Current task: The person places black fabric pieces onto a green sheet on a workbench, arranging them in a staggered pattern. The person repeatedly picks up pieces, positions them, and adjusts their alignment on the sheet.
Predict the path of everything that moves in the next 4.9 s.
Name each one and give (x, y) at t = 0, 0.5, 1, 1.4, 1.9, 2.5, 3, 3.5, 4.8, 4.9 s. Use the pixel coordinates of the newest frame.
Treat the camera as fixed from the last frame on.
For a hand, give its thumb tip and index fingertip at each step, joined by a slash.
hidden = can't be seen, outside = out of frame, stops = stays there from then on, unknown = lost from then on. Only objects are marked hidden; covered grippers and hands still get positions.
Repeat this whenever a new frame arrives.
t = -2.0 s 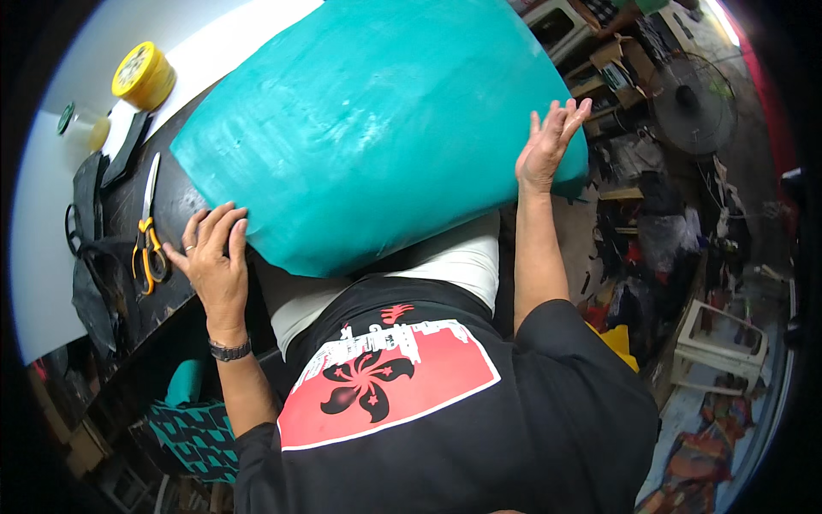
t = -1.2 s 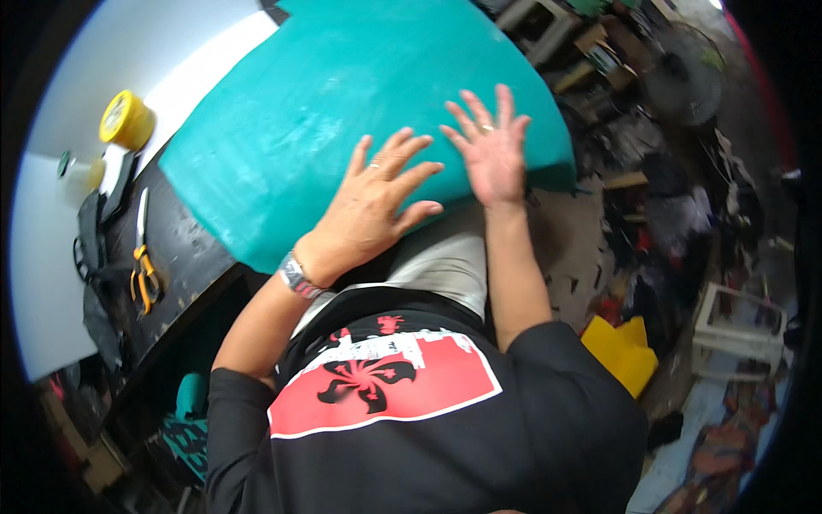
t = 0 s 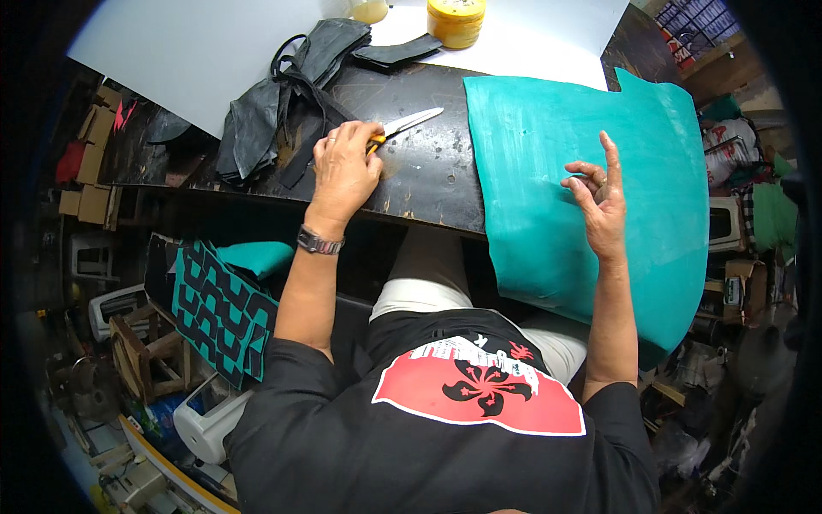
yellow-handled scissors: (379, 135) (344, 153) (351, 150) stops
curved black fabric piece: (398, 51) (398, 51) (398, 51) (376, 57) (390, 56) (398, 38) (495, 24) (522, 78) (530, 91) (529, 96)
left hand: (370, 155)/(376, 131) (413, 153)/(414, 126) (500, 141)/(495, 118) (497, 132)/(491, 105) (494, 126)/(491, 89) (478, 109)/(425, 55) (451, 94)/(417, 50) (498, 92)/(496, 85) (499, 99)/(485, 71) (500, 100)/(484, 71)
right hand: (569, 181)/(601, 134) (517, 126)/(534, 73) (406, 55)/(393, 7) (392, 64)/(359, 19) (406, 39)/(379, 8) (418, 40)/(390, 1) (507, 18)/outside (528, 81)/(580, 71) (568, 84)/(581, 69) (556, 89)/(583, 70)

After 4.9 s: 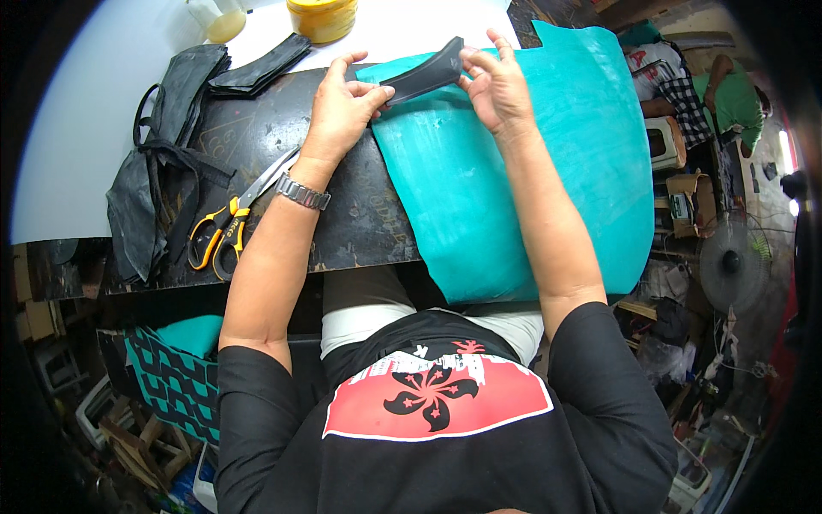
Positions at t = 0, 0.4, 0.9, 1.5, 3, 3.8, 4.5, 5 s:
curved black fabric piece: (428, 73) (419, 76) (416, 72) (413, 77) (417, 77) (351, 153) (405, 127) (409, 132)
left hand: (393, 90)/(368, 58) (382, 73)/(352, 39) (377, 73)/(345, 39) (382, 75)/(353, 36) (369, 80)/(350, 49) (303, 172)/(292, 137) (360, 136)/(335, 101) (364, 144)/(343, 105)
right hand: (461, 60)/(489, 29) (435, 67)/(472, 18) (433, 63)/(466, 13) (441, 59)/(452, 27) (392, 150)/(396, 77) (339, 301)/(335, 216) (480, 138)/(520, 87) (460, 71)/(470, 38)

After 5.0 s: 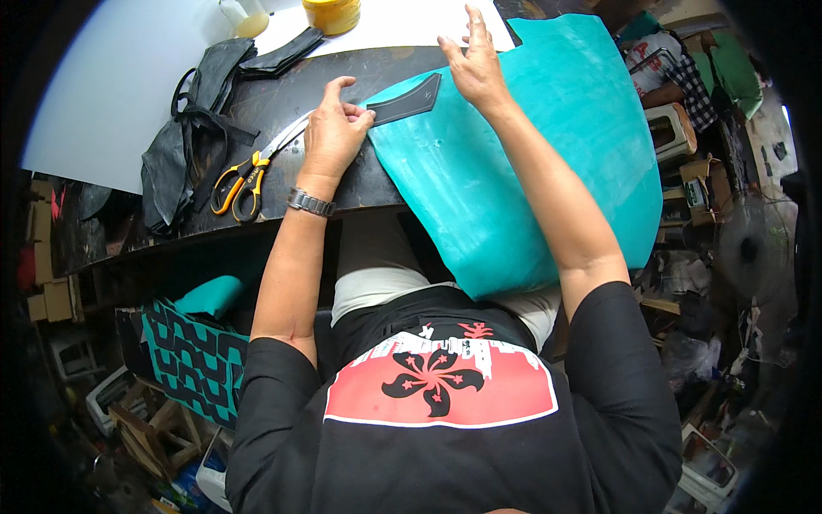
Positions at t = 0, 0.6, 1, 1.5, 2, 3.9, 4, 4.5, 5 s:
large green sheet: (533, 148) (533, 148) (533, 148) (533, 148) (533, 148) (608, 276) (605, 272) (591, 252) (574, 231)
curved black fabric piece: (408, 103) (404, 106) (412, 95) (411, 103) (404, 56) hidden hidden (680, 255) (659, 182)
left hand: (370, 114)/(352, 83) (376, 122)/(363, 84) (397, 140)/(375, 89) (398, 85)/(428, 78) (411, 102)/(436, 84) (483, 122)/(491, 91) unknown
right hand: (449, 50)/(456, 23) (399, 52)/(417, 23) (438, 74)/(461, 31) (436, 87)/(443, 38) outside unknown

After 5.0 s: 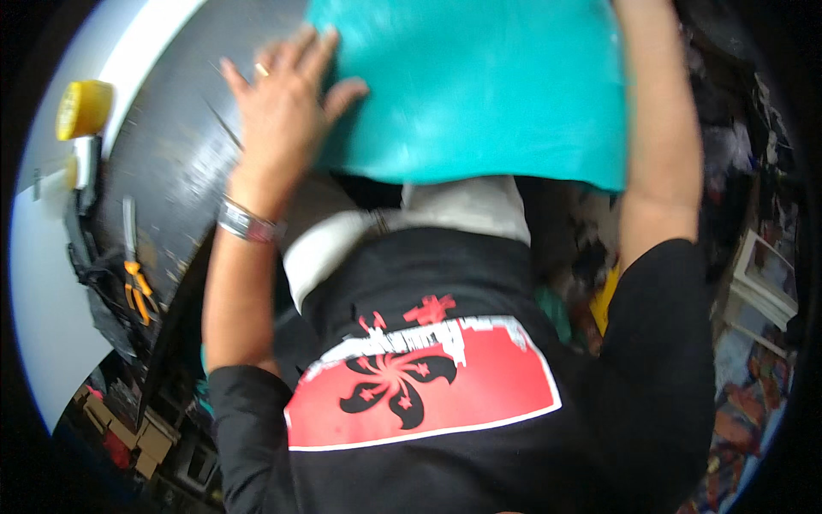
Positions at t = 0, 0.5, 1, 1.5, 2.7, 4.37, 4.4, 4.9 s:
large green sheet: (488, 64) (455, 3) (464, 7) (470, 10) (536, 109) (508, 35) stops
curved black fabric piece: outside outside outside outside (456, 17) (351, 4) (349, 3) (343, 10)
left hand: (353, 88)/(331, 33) (374, 92)/(344, 38) outside outside (290, 9)/outside (275, 22)/outside (275, 23)/outside (276, 21)/outside

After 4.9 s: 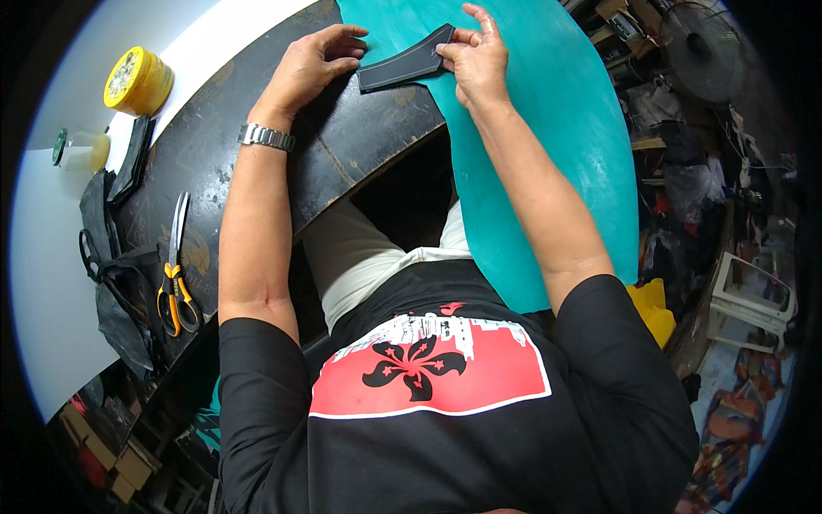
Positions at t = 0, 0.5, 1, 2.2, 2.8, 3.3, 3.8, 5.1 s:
large green sheet: (537, 103) (537, 103) (537, 103) (535, 181) (533, 112) (499, 27) (557, 114) (509, 25)
curved black fabric piece: (408, 63) (416, 62) (417, 65) (413, 52) (411, 14) (429, 7) (475, 66) (467, 114)
left hand: (356, 59)/(364, 31) (362, 59)/(363, 30) (373, 77)/(368, 32) (374, 41)/(349, 5) (369, 16)/outside (383, 17)/(372, 4) (409, 76)/(401, 56) outside
right hand: (435, 52)/(459, 10) (439, 53)/(465, 14) (472, 39)/outside (638, 243)/(614, 232) (668, 85)/(678, 90) unknown

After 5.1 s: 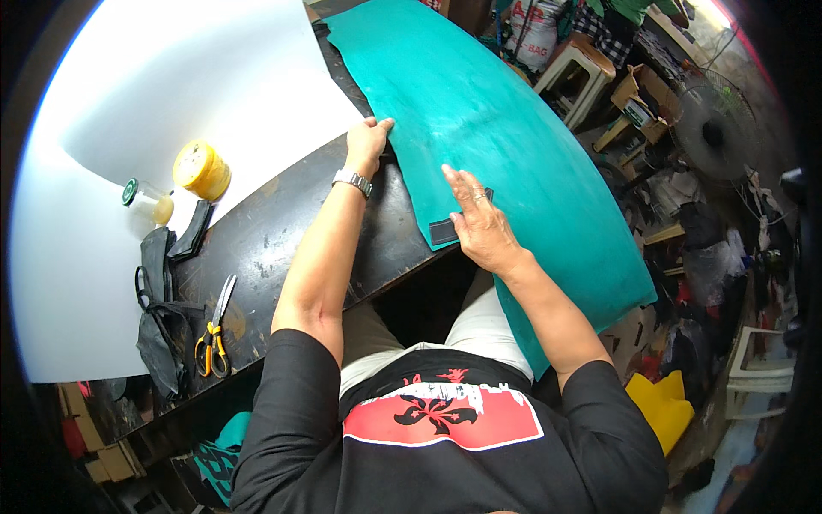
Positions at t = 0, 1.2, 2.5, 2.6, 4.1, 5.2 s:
large green sheet: (501, 154) (364, 167) stops
curved black fabric piece: (194, 231) (194, 231) (194, 231) (194, 231) (250, 145) (460, 219)
left hand: (394, 117)/(388, 121) (429, 235)/(414, 199) (434, 236)/(415, 197) (421, 242)/(405, 209) (190, 241)/(167, 228) (429, 234)/(431, 216)
right hand: (458, 215)/(449, 167) (211, 195)/(222, 108) (355, 94)/(400, 40) (340, 121)/(358, 60) (229, 142)/(231, 129) (482, 200)/(503, 137)

